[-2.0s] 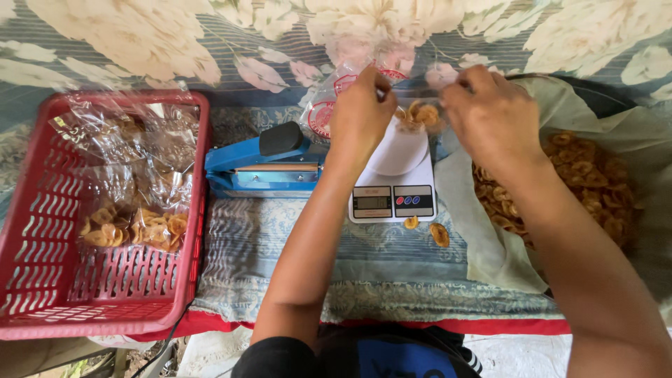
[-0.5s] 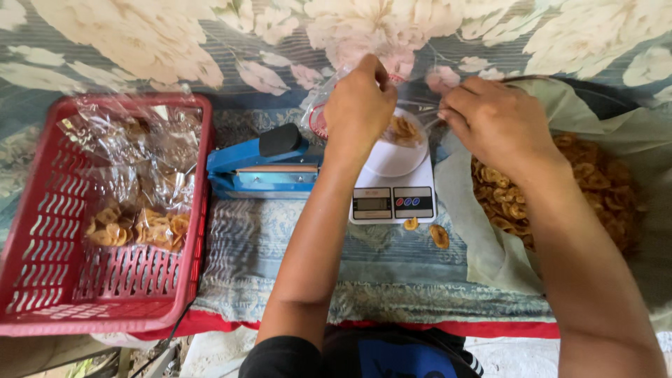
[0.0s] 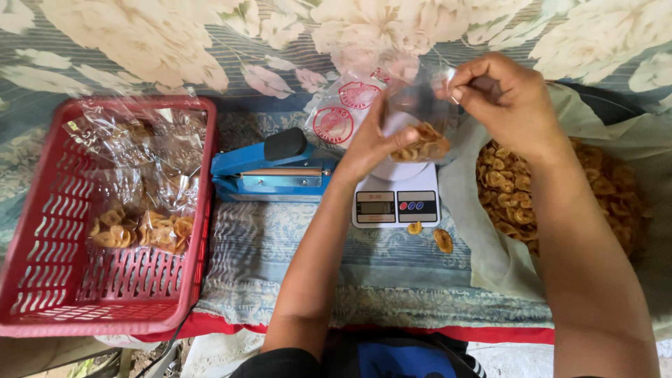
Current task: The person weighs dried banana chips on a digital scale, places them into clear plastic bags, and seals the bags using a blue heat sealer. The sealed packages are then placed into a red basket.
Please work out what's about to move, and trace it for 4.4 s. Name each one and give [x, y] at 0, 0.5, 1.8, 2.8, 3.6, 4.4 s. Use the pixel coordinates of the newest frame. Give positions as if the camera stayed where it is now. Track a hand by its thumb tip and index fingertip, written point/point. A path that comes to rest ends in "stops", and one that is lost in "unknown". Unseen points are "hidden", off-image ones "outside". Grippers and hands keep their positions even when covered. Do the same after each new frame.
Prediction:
clear plastic bag of banana chips: [419, 128] [420, 110] [412, 112] [416, 101] [420, 102] [412, 107]
left hand: [417, 133]/[394, 79] [405, 113]/[412, 100] [387, 110]/[405, 104] [405, 127]/[400, 104] [405, 128]/[401, 116] [407, 124]/[403, 103]
right hand: [457, 91]/[458, 83] [443, 102]/[441, 98] [448, 97]/[443, 89] [436, 93]/[435, 92] [438, 99]/[440, 93] [434, 101]/[434, 100]

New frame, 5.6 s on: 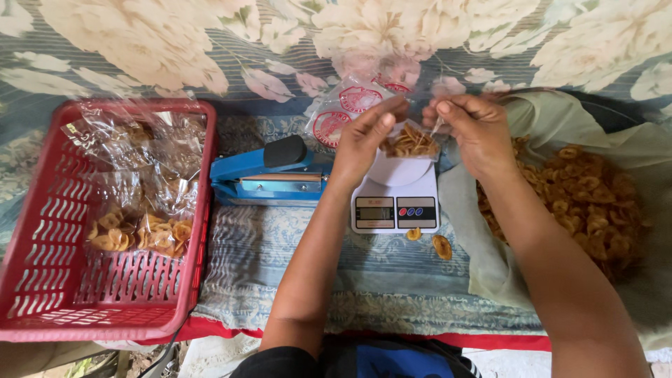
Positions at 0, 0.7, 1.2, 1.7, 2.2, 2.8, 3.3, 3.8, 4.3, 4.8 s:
clear plastic bag of banana chips: [412, 132] [394, 143] [415, 132] [301, 128] [291, 179] [286, 182] [271, 188] [274, 187] [276, 186] [277, 182]
left hand: [390, 117]/[400, 101] [361, 119]/[367, 112] [393, 154]/[363, 121] [302, 195]/[308, 189] [270, 183]/[286, 190] [266, 187]/[275, 191] [250, 190]/[268, 195] [258, 188]/[272, 195] [270, 194]/[282, 193] [267, 192]/[279, 191]
right hand: [444, 107]/[438, 102] [419, 127]/[414, 119] [417, 110]/[419, 109] [307, 114]/[304, 107] [316, 180]/[306, 173] [309, 186]/[308, 178] [303, 201]/[285, 187] [308, 205]/[290, 190] [319, 219]/[296, 212] [298, 197]/[289, 169]

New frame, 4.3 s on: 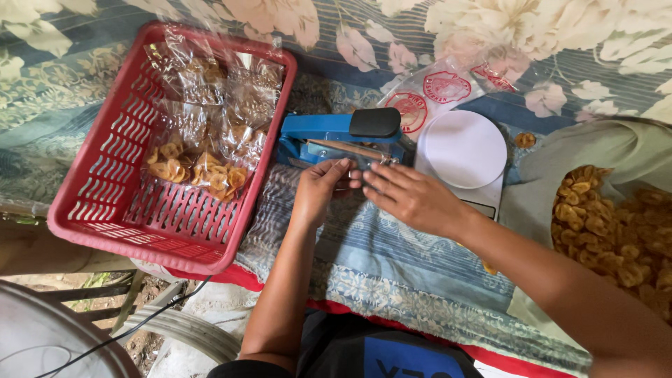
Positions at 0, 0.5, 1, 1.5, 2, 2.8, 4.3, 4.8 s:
right hand: [390, 202]/[369, 188] [376, 173]/[378, 142] [386, 186]/[386, 154] [342, 104]/[348, 92] [333, 124]/[338, 103] [345, 132]/[339, 116] [347, 128]/[345, 101] [348, 126]/[344, 101]

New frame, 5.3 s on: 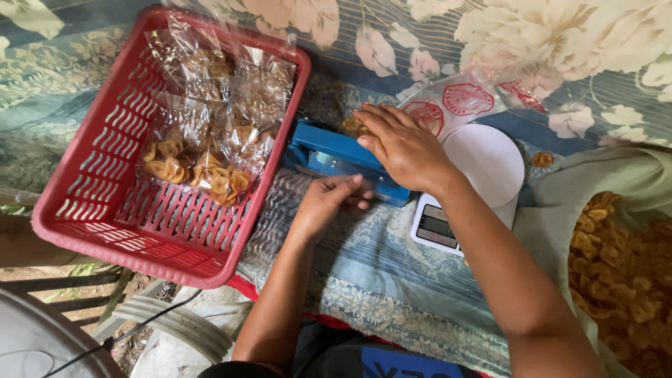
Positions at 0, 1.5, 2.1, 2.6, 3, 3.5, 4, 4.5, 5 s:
right hand: [363, 142]/[361, 114] [350, 137]/[355, 106] [354, 139]/[358, 114] [358, 141]/[358, 124] [359, 143]/[358, 125] [359, 141]/[359, 126] [358, 142]/[359, 125] [357, 142]/[355, 124] [359, 144]/[358, 130]

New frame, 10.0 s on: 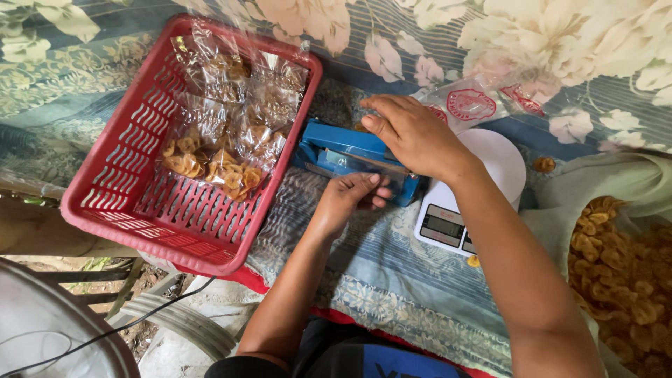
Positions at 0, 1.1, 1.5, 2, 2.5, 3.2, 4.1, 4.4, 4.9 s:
clear plastic bag of banana chips: [365, 165] [386, 169] [442, 161] [484, 206] [473, 203] [420, 148] [373, 166] stops
left hand: [374, 177]/[385, 182] [385, 187]/[395, 192] [446, 180]/[452, 189] [488, 188]/[490, 174] [467, 185]/[474, 177] [380, 174]/[386, 175] [360, 160]/[367, 172] [353, 161]/[363, 172] [368, 171]/[374, 178]
right hand: [367, 120]/[366, 104] [420, 203]/[425, 138] [452, 173]/[448, 148] [504, 195]/[500, 181] [484, 201]/[484, 180] [423, 121]/[425, 113] [400, 185]/[384, 171] [394, 186]/[385, 171] [401, 196]/[392, 179]

